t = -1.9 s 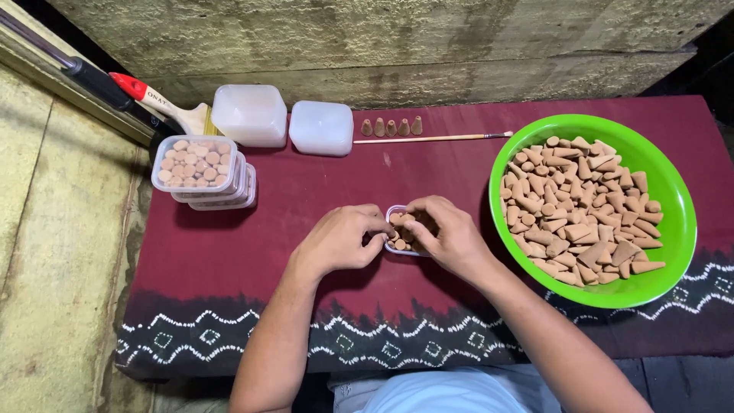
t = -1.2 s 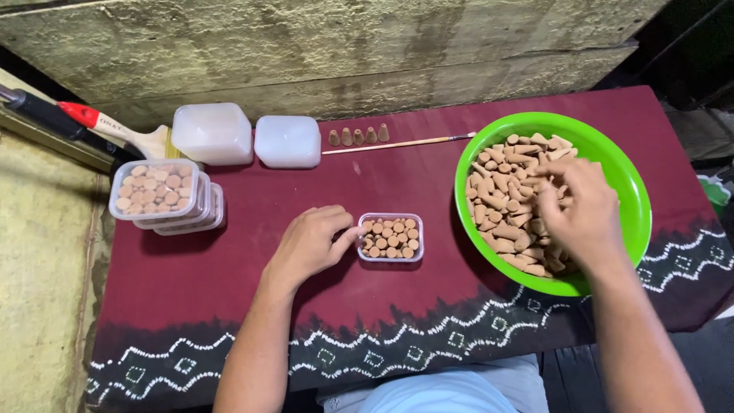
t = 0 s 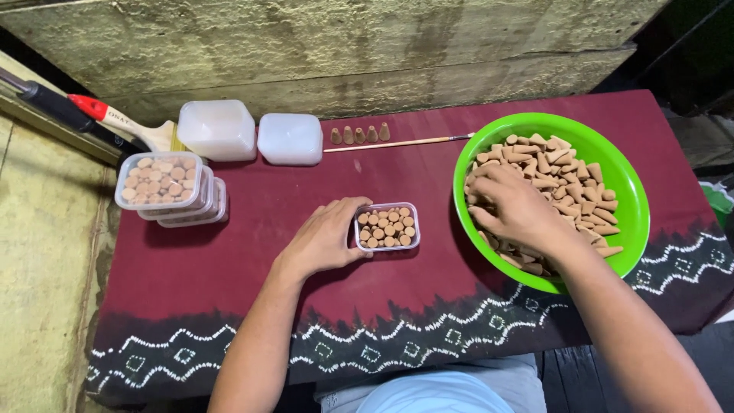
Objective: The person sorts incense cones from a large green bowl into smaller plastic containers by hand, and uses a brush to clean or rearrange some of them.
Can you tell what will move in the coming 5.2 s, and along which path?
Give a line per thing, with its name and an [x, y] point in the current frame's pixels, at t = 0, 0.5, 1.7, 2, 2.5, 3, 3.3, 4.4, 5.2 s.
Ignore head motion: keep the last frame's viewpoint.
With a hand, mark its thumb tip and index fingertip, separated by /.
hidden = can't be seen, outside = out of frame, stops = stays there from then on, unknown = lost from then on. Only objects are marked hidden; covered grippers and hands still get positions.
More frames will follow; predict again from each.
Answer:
left hand: [365, 257]/[371, 205] [365, 264]/[369, 208] [368, 269]/[366, 216] [368, 269]/[367, 216] [362, 264]/[368, 206] [370, 246]/[377, 230] [369, 242]/[374, 230] [364, 240]/[375, 233] [357, 219]/[357, 219]
right hand: [470, 210]/[474, 199] [392, 238]/[383, 230] [363, 239]/[354, 231] [365, 239]/[357, 239] [400, 237]/[387, 234] [549, 212]/[549, 207] [542, 220]/[536, 210] [542, 214]/[537, 205] [492, 179]/[486, 177]

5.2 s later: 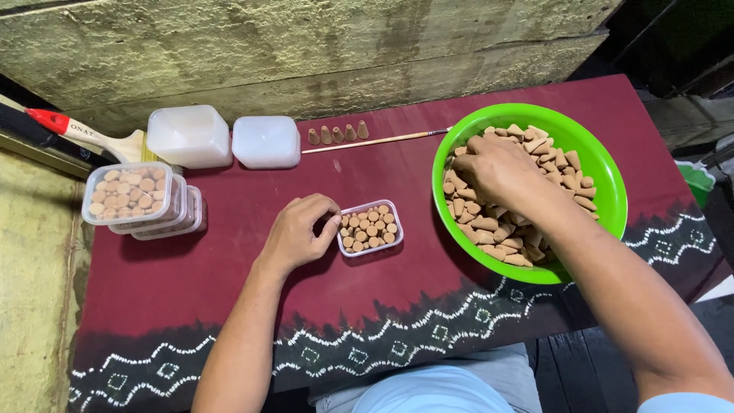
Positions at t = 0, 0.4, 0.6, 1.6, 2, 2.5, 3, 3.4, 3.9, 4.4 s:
tan incense cone: hidden [498, 152] [509, 148] hidden hidden [388, 230] [390, 230] hidden hidden hidden
left hand: [337, 218]/[338, 218] [338, 219]/[341, 218] [341, 219]/[343, 215] [360, 244]/[368, 238] [360, 244]/[366, 239] [370, 256]/[378, 244] [370, 256]/[378, 242] [369, 254]/[377, 237] [369, 253]/[376, 236] [358, 239]/[362, 215]
right hand: [471, 171]/[465, 170] [504, 150]/[493, 143] [520, 144]/[512, 132] [385, 240]/[380, 232] [382, 239]/[380, 234] [393, 234]/[391, 226] [395, 237]/[394, 231] [378, 249]/[380, 243] [383, 250]/[384, 247] [384, 249]/[379, 241]

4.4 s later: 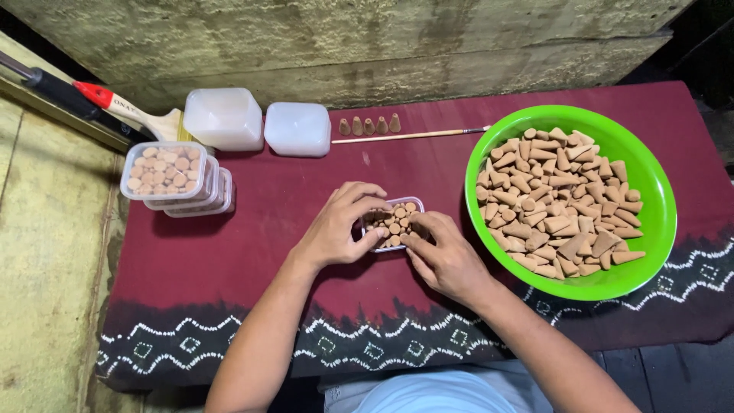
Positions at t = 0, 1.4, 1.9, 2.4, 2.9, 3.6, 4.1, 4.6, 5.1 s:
small clear plastic container of incense cones: [393, 224] [386, 245] [388, 247] [396, 225] [396, 223] [401, 222] [403, 224] [395, 229] [393, 228]
tan incense cone: hidden hidden hidden hidden hidden hidden [464, 214] [376, 218] hidden
left hand: [381, 234]/[388, 210] [367, 217]/[378, 210] [372, 220]/[378, 213] [370, 209]/[371, 206] [373, 205]/[378, 202] [375, 224]/[380, 222] [371, 220]/[382, 209] [373, 218]/[384, 202] [373, 216]/[388, 204]
right hand: [407, 248]/[403, 239] [398, 231]/[393, 234] [407, 234]/[406, 228] [506, 207]/[496, 187] [540, 197]/[525, 184] [513, 206]/[516, 198] [466, 214]/[458, 203] [387, 230]/[377, 226] [382, 230]/[382, 225]

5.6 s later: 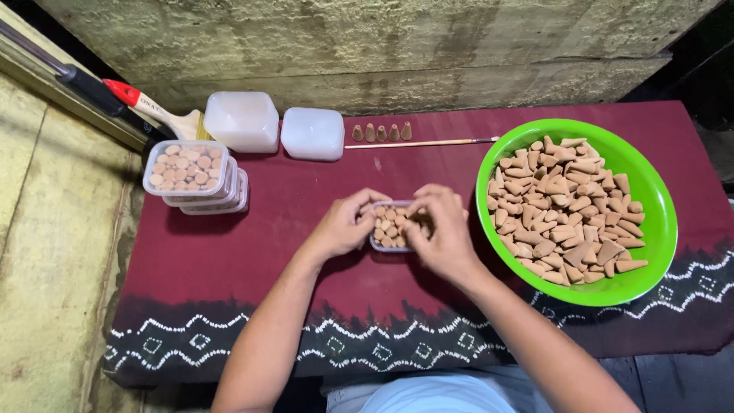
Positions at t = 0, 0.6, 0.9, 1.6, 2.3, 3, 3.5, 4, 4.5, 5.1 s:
small clear plastic container of incense cones: [401, 226] [405, 212] [404, 210] [404, 214] [397, 214] [397, 215] [395, 209] [396, 207] [413, 213] [412, 214]
left hand: [372, 214]/[389, 199] [388, 213]/[395, 183] [388, 206]/[397, 183] [392, 213]/[393, 185] [383, 205]/[383, 195] [373, 201]/[385, 191] [400, 226]/[376, 161] [395, 224]/[381, 167] [394, 231]/[393, 171] [399, 221]/[400, 186]
right hand: [407, 225]/[410, 213] [416, 215]/[418, 181] [415, 215]/[420, 175] [401, 222]/[416, 180] [421, 202]/[408, 187] [422, 210]/[412, 185] [413, 222]/[415, 177] [413, 219]/[419, 176] [408, 222]/[424, 175] [403, 227]/[422, 179]

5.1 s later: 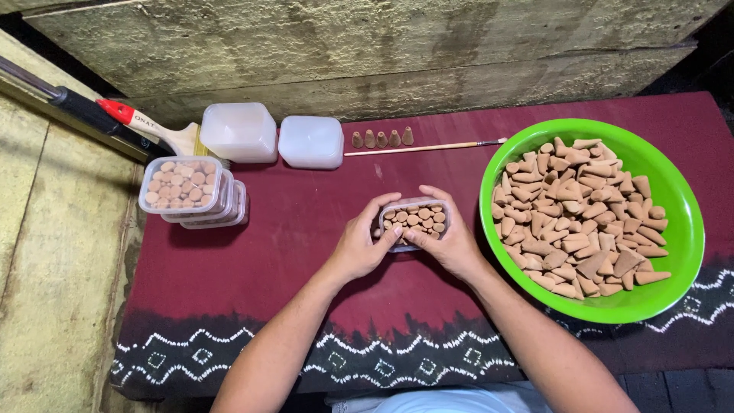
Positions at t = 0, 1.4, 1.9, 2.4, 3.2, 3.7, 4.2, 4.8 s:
small clear plastic container of incense cones: [414, 223] [410, 218] [395, 220] stops
large green bowl of incense cones: [591, 220] [591, 220] [591, 220] [591, 220] [591, 220] [591, 220] [574, 226] [577, 223]
left hand: [400, 231]/[400, 195] [399, 254]/[393, 190] [384, 255]/[388, 219] [383, 261]/[384, 219] [391, 248]/[391, 217] [500, 255]/[502, 212] [491, 246]/[497, 216] [498, 246]/[500, 217]
right hand: [406, 236]/[424, 186] [418, 235]/[435, 186] [406, 250]/[392, 218] [405, 253]/[396, 229] [525, 283]/[518, 274] [543, 193]/[548, 165] [593, 268]/[580, 247] [569, 209]/[568, 210]

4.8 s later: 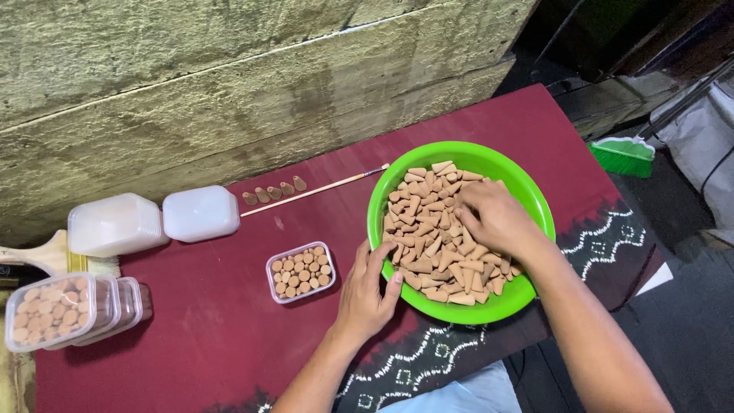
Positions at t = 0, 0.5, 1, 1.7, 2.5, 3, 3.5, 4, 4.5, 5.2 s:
tan incense cone: hidden hidden hidden hidden hidden hidden hidden [435, 237] [442, 252] [455, 239]
left hand: [398, 274]/[395, 244] [399, 274]/[393, 249] [398, 272]/[389, 249] [397, 267]/[387, 245] [395, 273]/[391, 249] [397, 274]/[393, 249] [397, 274]/[392, 247] [431, 267]/[423, 235] [436, 252]/[436, 250] [455, 243]/[450, 236]
right hand: [458, 214]/[458, 215] [433, 190]/[429, 165] [448, 265]/[428, 239] [483, 210]/[466, 206] [423, 184]/[422, 185] [434, 184]/[430, 185] [430, 186]/[436, 185] [445, 236]/[441, 229] [444, 260]/[444, 246] [457, 232]/[454, 237]

